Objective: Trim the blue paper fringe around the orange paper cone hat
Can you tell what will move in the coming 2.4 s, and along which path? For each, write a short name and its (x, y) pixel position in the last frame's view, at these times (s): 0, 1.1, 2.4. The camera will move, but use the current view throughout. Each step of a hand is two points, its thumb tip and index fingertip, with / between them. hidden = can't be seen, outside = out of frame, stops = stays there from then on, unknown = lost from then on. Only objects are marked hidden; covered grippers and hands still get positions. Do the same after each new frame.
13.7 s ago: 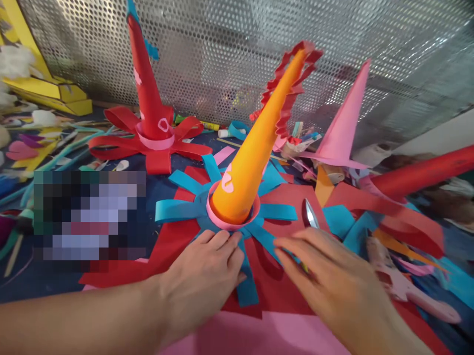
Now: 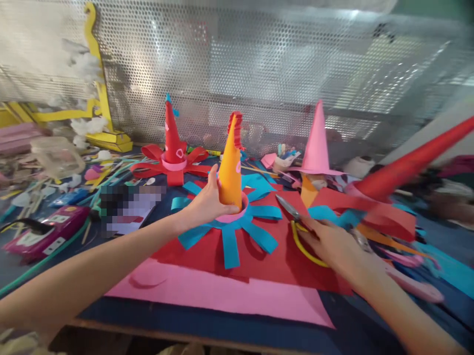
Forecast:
orange paper cone hat with blue fringe: (230, 190) (235, 143) (227, 193)
scissors with yellow and red handles: (299, 221) (302, 231) (327, 219)
left hand: (240, 207)/(222, 166) (243, 154)/(239, 126) (235, 207)/(230, 174)
right hand: (302, 230)/(302, 222) (305, 233)/(305, 223) (275, 222)/(269, 213)

